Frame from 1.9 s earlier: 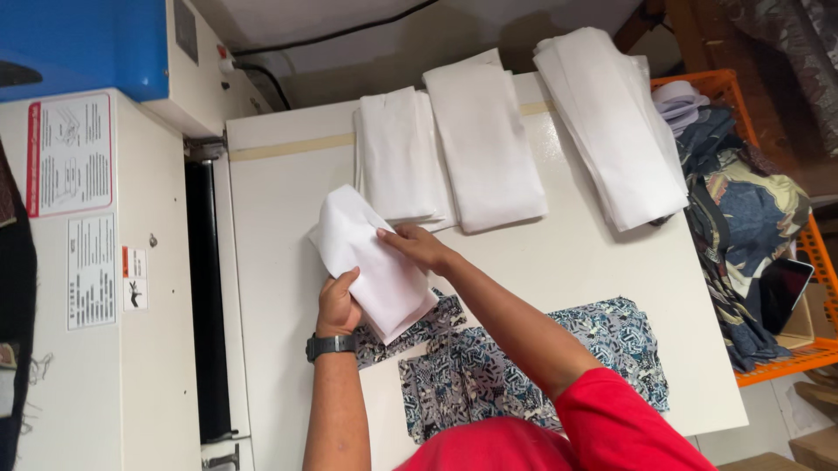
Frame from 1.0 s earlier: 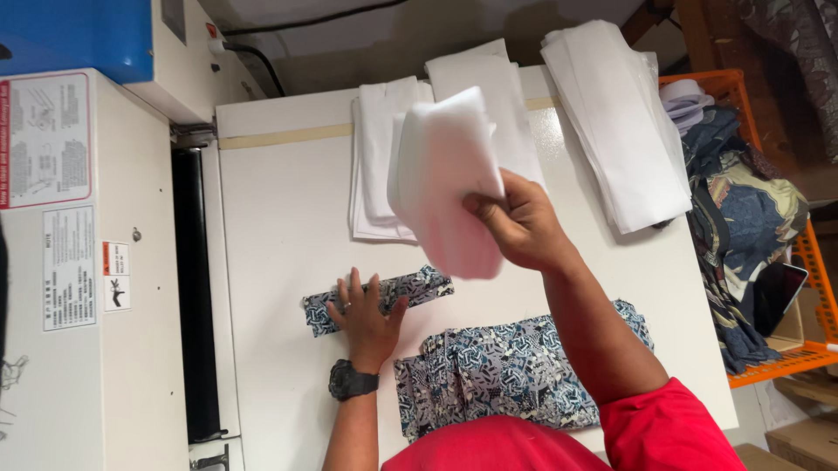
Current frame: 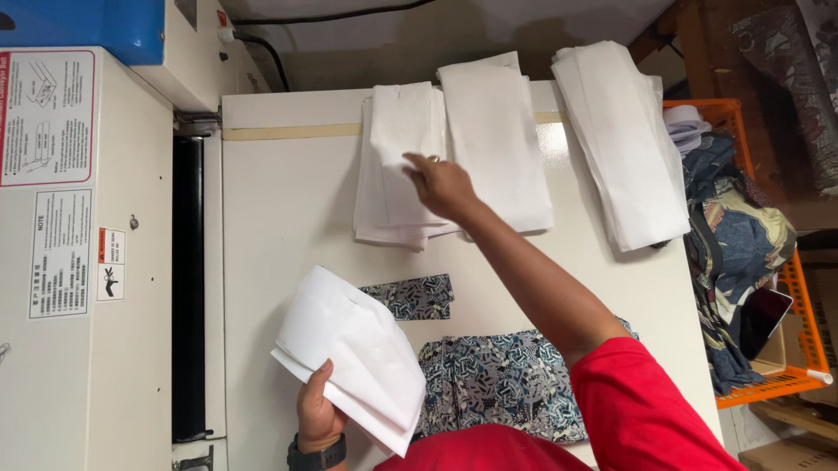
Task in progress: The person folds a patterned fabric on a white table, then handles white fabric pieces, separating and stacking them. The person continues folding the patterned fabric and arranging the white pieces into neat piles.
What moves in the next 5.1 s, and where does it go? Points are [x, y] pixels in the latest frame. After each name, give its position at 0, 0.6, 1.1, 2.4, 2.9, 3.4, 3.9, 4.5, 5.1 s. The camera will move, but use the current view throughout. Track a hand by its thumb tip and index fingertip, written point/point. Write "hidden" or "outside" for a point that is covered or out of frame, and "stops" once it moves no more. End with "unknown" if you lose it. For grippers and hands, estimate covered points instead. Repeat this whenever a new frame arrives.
small bundle of white interfacing pieces: [351, 353] [376, 343] [364, 343] [328, 366] [327, 365] [329, 365] [326, 368] [354, 244] hidden
stack of white interfacing pieces: [399, 164] [399, 164] [399, 164] [399, 164] [396, 158] [390, 154] [386, 161] [483, 106] [395, 125]
white interfacing sheet: [403, 141] [378, 86] [381, 331] hidden hidden hidden hidden hidden hidden
left hand: [327, 362]/[336, 339] [317, 345]/[347, 316] [348, 345]/[354, 317] [312, 384]/[310, 355] [313, 384]/[312, 354] [312, 384]/[310, 354] [308, 386]/[311, 358] [327, 250]/[340, 220] [339, 222]/[315, 212]
right hand: [408, 172]/[407, 160] [430, 135]/[417, 109] [415, 325]/[402, 298] [442, 150]/[413, 136] [439, 217]/[402, 190] [386, 231]/[371, 193] [385, 180]/[413, 166] [496, 155]/[512, 99] [430, 157]/[422, 118]

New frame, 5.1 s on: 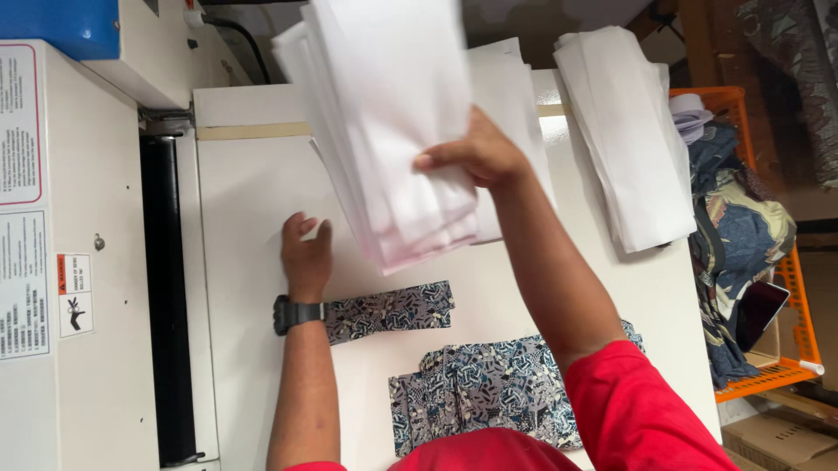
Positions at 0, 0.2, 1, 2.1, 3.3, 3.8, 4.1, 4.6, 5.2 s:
stack of white interfacing pieces: [386, 131] [382, 167] [387, 184] stops
patterned fabric rectangle: [385, 311] [385, 311] [385, 311] [376, 409] outside outside outside outside outside
white interfacing sheet: hidden hidden [379, 154] [478, 396] stops
left hand: [327, 226]/[302, 215] [305, 244]/[281, 233] [326, 256]/[293, 235] [304, 339]/[297, 346] outside outside outside outside outside
right hand: [425, 164]/[415, 120] [391, 189]/[417, 148] [424, 172]/[434, 165] [444, 339]/[447, 322] [544, 353]/[541, 376] [530, 359]/[530, 385] [533, 359]/[532, 380] [528, 385]/[513, 392] [542, 375]/[527, 383]

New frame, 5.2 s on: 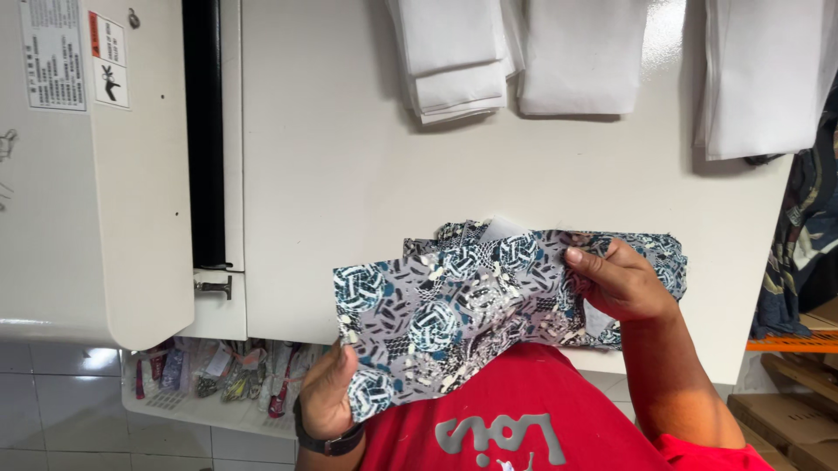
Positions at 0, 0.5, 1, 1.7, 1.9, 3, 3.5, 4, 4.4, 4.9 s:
patterned fabric rectangle: [458, 314] [465, 324] [465, 323] [452, 363] [417, 376] [398, 180] [401, 171] stops
white interfacing sheet: [504, 230] [504, 230] [504, 230] [504, 230] [504, 230] [504, 230] [547, 266] [522, 280] [428, 219] [405, 179]
left hand: [343, 348]/[372, 311] [272, 372]/[383, 311] [368, 389]/[392, 308] [377, 362]/[368, 370] [372, 353]/[362, 361] [383, 215]/[359, 184] [429, 225]/[405, 192] [467, 261]/[473, 247] [375, 205]/[375, 203] [352, 166]/[346, 174]
right hand: [573, 251]/[554, 257] [584, 252]/[557, 251] [586, 282]/[568, 249] [588, 338]/[589, 314] [587, 334]/[581, 301] [465, 200]/[479, 167] [559, 270]/[572, 247] [540, 302]/[534, 274] [480, 217]/[485, 208] [471, 158]/[480, 156]

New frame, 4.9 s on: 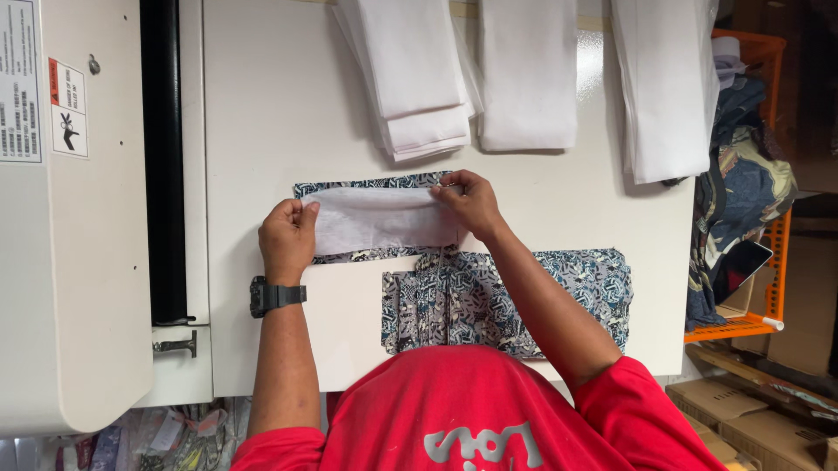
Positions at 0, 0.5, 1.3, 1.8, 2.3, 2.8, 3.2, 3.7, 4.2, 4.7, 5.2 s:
patterned fabric rectangle: [377, 184] [377, 184] [377, 184] [377, 184] [377, 184] [377, 184] [377, 184] [377, 184] [377, 184] [376, 217] [356, 206]
white interfacing sheet: [380, 220] [378, 217] [375, 216] [375, 216] [372, 214] [373, 215] [371, 217] [373, 216] [375, 217] [377, 217] [356, 208]
left hand: [316, 204]/[309, 212] [311, 215]/[304, 214] [313, 224]/[294, 211] [311, 227]/[292, 216] [310, 228]/[291, 219] [310, 235]/[290, 225] [310, 238]/[290, 228] [311, 240]/[292, 229] [308, 238]/[289, 226] [380, 225]/[341, 191] [411, 232]/[367, 200]
right hand: [433, 190]/[440, 188] [433, 204]/[460, 175] [441, 217]/[471, 178] [442, 215]/[467, 182] [441, 207]/[471, 169] [442, 214]/[472, 177] [443, 224]/[466, 191] [445, 223]/[464, 195] [445, 226]/[465, 198] [404, 234]/[422, 188] [503, 199]/[530, 172]

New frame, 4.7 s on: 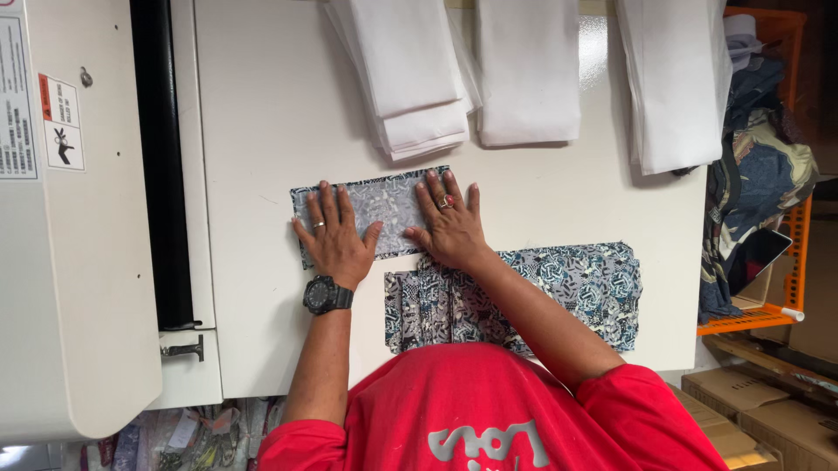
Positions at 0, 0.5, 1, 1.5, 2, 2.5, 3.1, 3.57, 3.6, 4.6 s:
patterned fabric rectangle: [376, 215] [358, 203] [264, 160] [235, 86] [212, 46] [198, 38] [198, 64] stops
patterned fabric rectangle: hidden hidden hidden hidden hidden hidden [521, 304] [522, 323] [519, 325] [554, 319]
white interfacing sheet: [377, 213] [358, 204] [263, 160] [233, 88] [209, 50] [195, 42] [196, 60] stops
left hand: [381, 221]/[340, 187] [413, 228]/[367, 196] [319, 184]/[267, 153] [287, 111]/[237, 79] [263, 71]/[213, 44] [273, 73]/[212, 41] [463, 301]/[443, 297] [473, 323]/[452, 303] [472, 323]/[449, 303] [500, 308]/[472, 276]
right hand: [406, 229]/[423, 182] [507, 191]/[534, 162] [507, 191]/[540, 164] [507, 194]/[539, 166] [504, 194]/[538, 165] [505, 194]/[539, 166] [508, 201]/[538, 175] [558, 222]/[569, 203] [568, 227]/[576, 210] [585, 327]/[590, 308]

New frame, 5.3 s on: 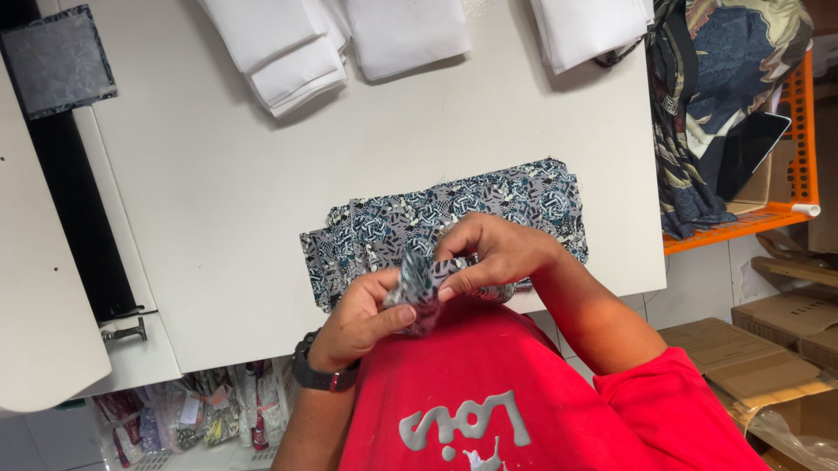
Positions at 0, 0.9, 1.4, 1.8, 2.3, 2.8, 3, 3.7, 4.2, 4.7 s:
stack of white interfacing pieces: [278, 42] [278, 42] [278, 42] [278, 42] [273, 4] [213, 7] outside outside stops
patterned fabric rectangle: [422, 277] [416, 284] [287, 223] [250, 182] stops
white interfacing sheet: hidden hidden hidden hidden hidden outside outside outside outside [109, 95]
left hand: [412, 311]/[429, 298] [326, 304]/[355, 306] [217, 226]/[240, 239] [234, 221]/[198, 203] [230, 214]/[191, 201] [222, 215]/[186, 204] [223, 214]/[187, 203] [221, 214]/[187, 205] [221, 214]/[186, 205] [220, 208]/[170, 183]
right hand: [445, 297]/[440, 286] [517, 252]/[514, 245] [344, 187]/[354, 178] [321, 72]/[338, 75] [258, 109]/[277, 27] [300, 41]/outside [236, 64]/outside outside outside [151, 119]/[134, 109]

